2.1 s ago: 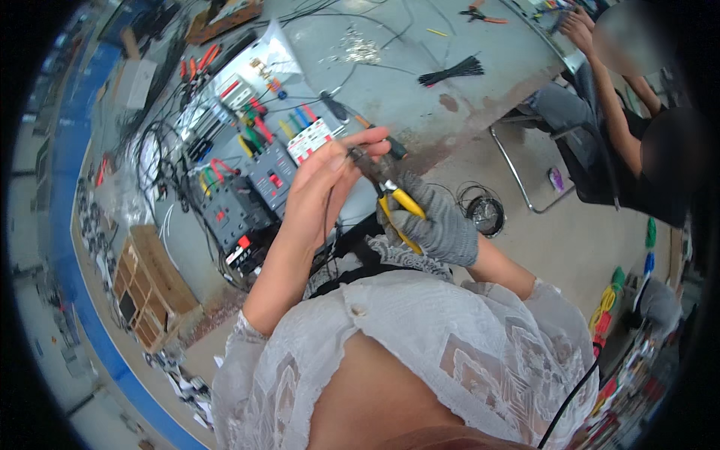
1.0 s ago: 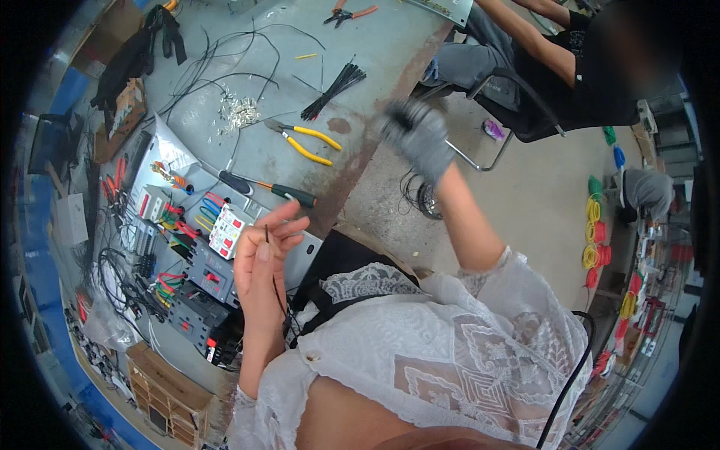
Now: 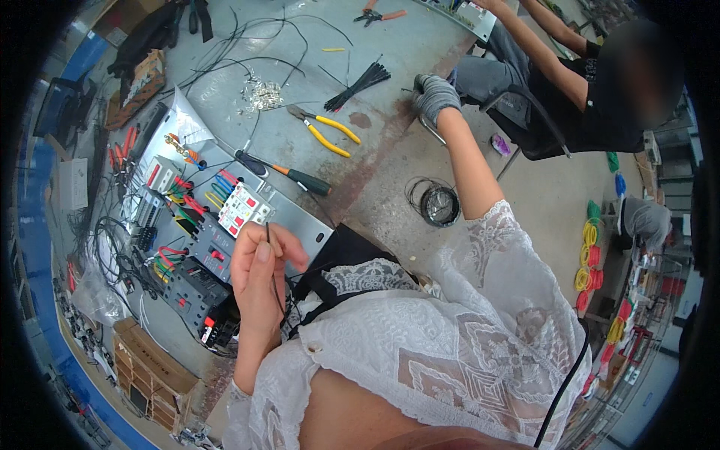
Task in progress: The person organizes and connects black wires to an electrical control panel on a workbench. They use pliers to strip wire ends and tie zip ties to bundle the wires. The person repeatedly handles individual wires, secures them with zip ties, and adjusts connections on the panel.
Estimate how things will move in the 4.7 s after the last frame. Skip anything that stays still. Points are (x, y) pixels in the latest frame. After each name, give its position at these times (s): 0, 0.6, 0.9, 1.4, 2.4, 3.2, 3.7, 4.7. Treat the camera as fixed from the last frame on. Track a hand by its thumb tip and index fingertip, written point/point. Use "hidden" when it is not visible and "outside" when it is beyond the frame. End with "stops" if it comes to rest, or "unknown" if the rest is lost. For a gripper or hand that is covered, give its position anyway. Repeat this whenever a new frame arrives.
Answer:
thin black wire: (272, 264) (266, 269) (265, 270) (268, 268) (197, 242) (167, 291) (173, 295) (143, 304)
left hand: (264, 241)/(275, 252) (254, 247)/(266, 258) (252, 250)/(265, 260) (255, 249)/(269, 258) (200, 271)/(194, 274) (145, 322)/(143, 321) (144, 321)/(141, 320) (131, 321)/(128, 314)
right hand: (417, 91)/(419, 85) (416, 91)/(416, 85) (419, 88)/(421, 85) (419, 87)/(419, 85) (226, 260)/(210, 221) (174, 292)/(164, 287) (181, 295)/(169, 288) (151, 304)/(149, 296)

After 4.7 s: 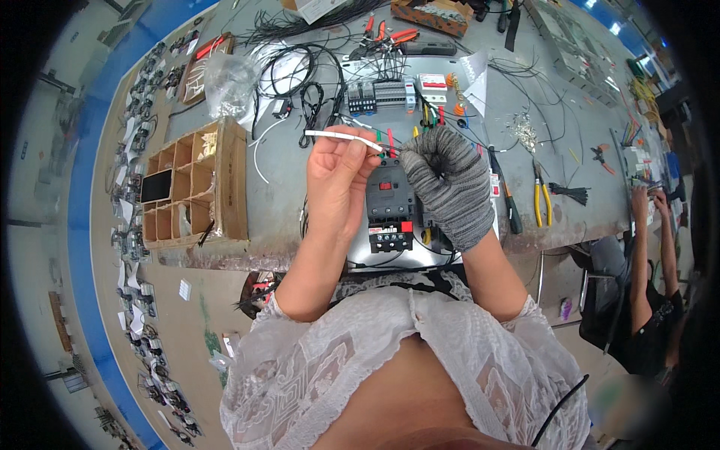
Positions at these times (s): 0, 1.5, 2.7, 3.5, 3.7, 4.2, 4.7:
thin black wire: (393, 150) (427, 143) (385, 158) hidden hidden hidden hidden
white marker tube: (343, 137) (259, 149) (262, 142) hidden hidden hidden hidden
white marker tube: hidden hidden hidden (262, 149) (291, 123) hidden hidden
left hand: (359, 142)/(356, 134) (256, 164)/(252, 168) (274, 165)/(268, 166) (252, 160)/(248, 151) (285, 136)/(287, 130) (385, 188)/(381, 188) (354, 201)/(338, 203)
right hand: (406, 160)/(412, 154) (436, 153)/(439, 145) (394, 165)/(394, 159) (366, 201)/(365, 182) (383, 182)/(386, 163) (399, 192)/(394, 186) (372, 201)/(376, 192)

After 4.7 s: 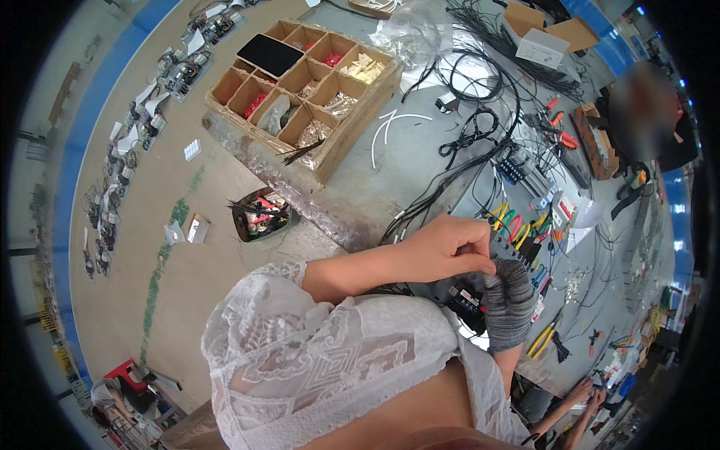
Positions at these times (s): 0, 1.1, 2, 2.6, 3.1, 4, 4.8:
thin black wire: hidden (488, 226) (491, 220) (496, 231) (484, 232) (514, 251) (498, 223)
white marker tube: hidden (371, 106) (461, 180) (471, 195) (446, 150) (509, 221) (478, 180)
left hand: (487, 272)/(473, 261) (382, 115)/(384, 110) (475, 191)/(475, 181) (483, 207)/(483, 197) (452, 156)/(456, 160) (508, 247)/(510, 241) (491, 204)/(497, 205)
right hand: (487, 274)/(494, 270) (494, 241)/(502, 235) (496, 239)/(503, 231) (496, 242)/(505, 233) (488, 247)/(494, 238) (505, 256)/(523, 240) (501, 252)/(511, 243)

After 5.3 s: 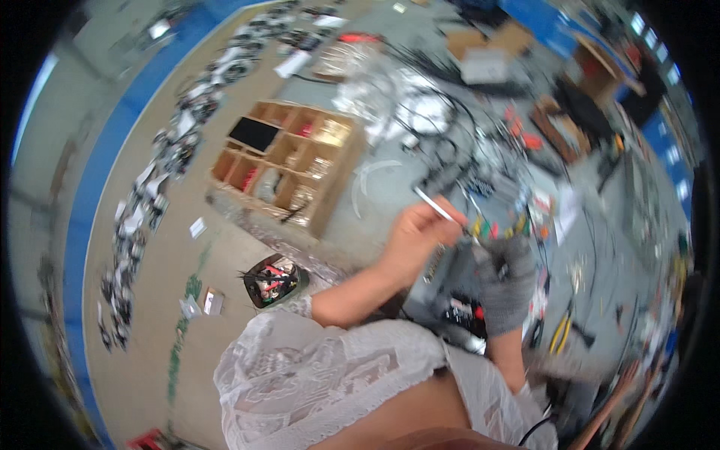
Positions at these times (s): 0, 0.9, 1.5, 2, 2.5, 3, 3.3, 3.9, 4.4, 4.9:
thin black wire: (468, 233) (472, 232) hidden hidden hidden (580, 314) (567, 351) (630, 379) (597, 325) (529, 222)
white marker tube: (435, 206) (465, 204) hidden hidden hidden hidden hidden hidden hidden hidden
left hand: (454, 227)/(459, 224) (467, 207)/(468, 219) (346, 47)/(343, 44) (536, 273)/(542, 268) (557, 344)/(553, 336) (553, 359)/(553, 349) (553, 377)/(555, 363) (596, 426)/(607, 407) (538, 342)/(526, 334) (491, 237)/(486, 240)
right hand: (476, 252)/(486, 247) (470, 242)/(467, 247) (530, 252)/(522, 263) (548, 267)/(533, 260) (550, 346)/(533, 339) (544, 354)/(547, 328) (565, 363)/(577, 345) unknown

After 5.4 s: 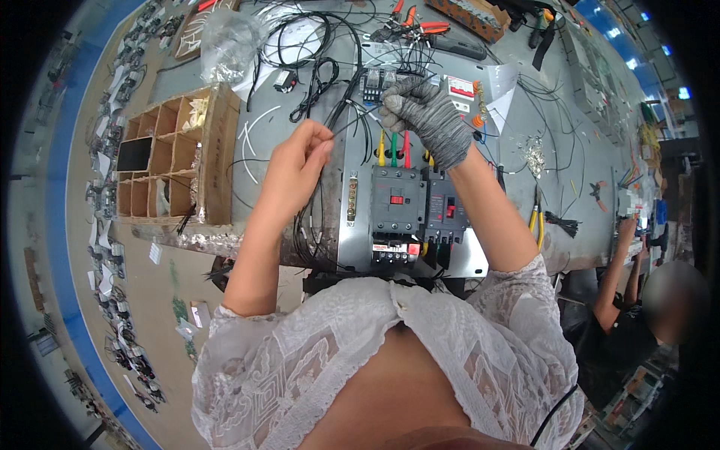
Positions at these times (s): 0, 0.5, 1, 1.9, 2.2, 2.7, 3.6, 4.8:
thin black wire: (356, 120) (349, 80) (380, 52) (383, 60) (373, 66) (357, 76) (355, 86) (350, 86)
left hand: (324, 143)/(327, 143) (325, 101)/(327, 103) (347, 76)/(346, 77) (351, 77)/(347, 80) (353, 77)/(350, 81) (354, 76)/(351, 79) (353, 91)/(349, 86) (350, 84)/(347, 82)
right hand: (389, 98)/(387, 97) (389, 70)/(384, 64) (423, 39)/(421, 34) (431, 10)/(432, 11) (394, 35)/(396, 29) (367, 74)/(361, 66) (367, 70)/(361, 65) (360, 79)/(351, 76)

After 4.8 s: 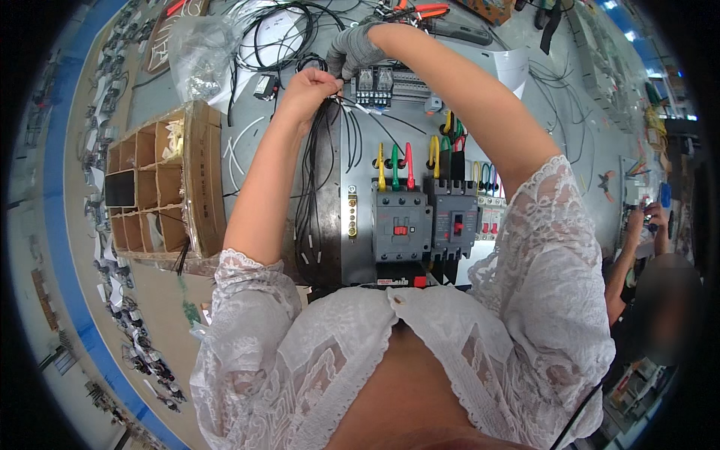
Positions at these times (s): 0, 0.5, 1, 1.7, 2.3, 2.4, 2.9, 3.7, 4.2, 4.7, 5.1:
bundled black cable: (308, 63) (308, 63) (308, 63) (308, 63) (308, 63) (308, 63) (281, 44) (317, 60) (377, 51) (481, 126) (455, 154)
left hand: (340, 84)/(336, 82) (325, 76)/(329, 72) (331, 92)/(333, 79) (330, 85)/(331, 88) (334, 81)/(334, 88) (335, 81)/(332, 88) (325, 60)/(329, 54) (341, 84)/(336, 81) (346, 83)/(348, 90) (343, 81)/(349, 88) (351, 82)/(349, 91)
right hand: (350, 76)/(340, 72) (353, 76)/(343, 71) (351, 76)/(341, 70) (346, 74)/(339, 66) (344, 76)/(339, 67) (344, 77)/(340, 68) (343, 78)/(341, 68) (334, 75)/(342, 64) (393, 84)/(378, 52) (475, 155)/(478, 137) (466, 172)/(462, 146)

